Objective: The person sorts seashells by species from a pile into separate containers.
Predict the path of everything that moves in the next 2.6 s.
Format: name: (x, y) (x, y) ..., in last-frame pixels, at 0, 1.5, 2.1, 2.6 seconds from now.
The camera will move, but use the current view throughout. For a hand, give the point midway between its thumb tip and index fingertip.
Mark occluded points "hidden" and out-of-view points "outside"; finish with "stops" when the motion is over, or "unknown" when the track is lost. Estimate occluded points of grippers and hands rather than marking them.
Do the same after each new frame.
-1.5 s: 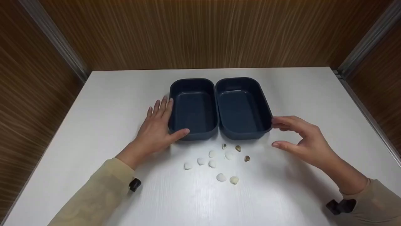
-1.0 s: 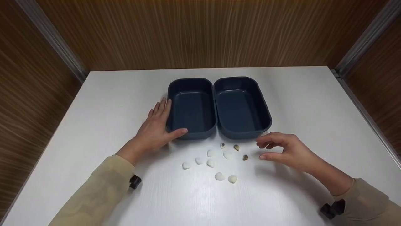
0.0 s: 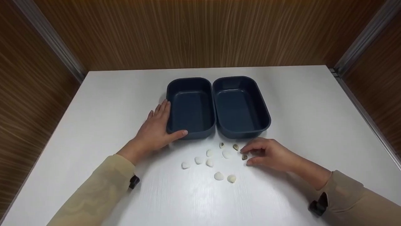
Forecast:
small brown spiral shell: (244, 157) (244, 160) (245, 158) (235, 139)
right hand: (247, 156) (249, 158) (251, 156) (241, 138)

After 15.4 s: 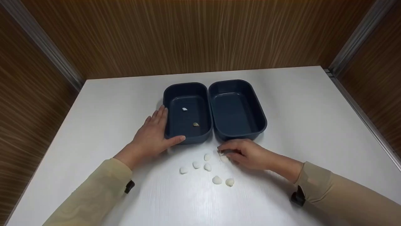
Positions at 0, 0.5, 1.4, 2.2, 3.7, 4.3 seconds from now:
small brown and white spiral shell: (219, 152) (221, 157) (224, 161) (224, 161) (227, 155) (215, 121)
white clam shell: (224, 159) (225, 163) (224, 168) stops
right hand: (226, 151) (226, 155) (227, 159) (229, 159) (233, 155) (221, 121)

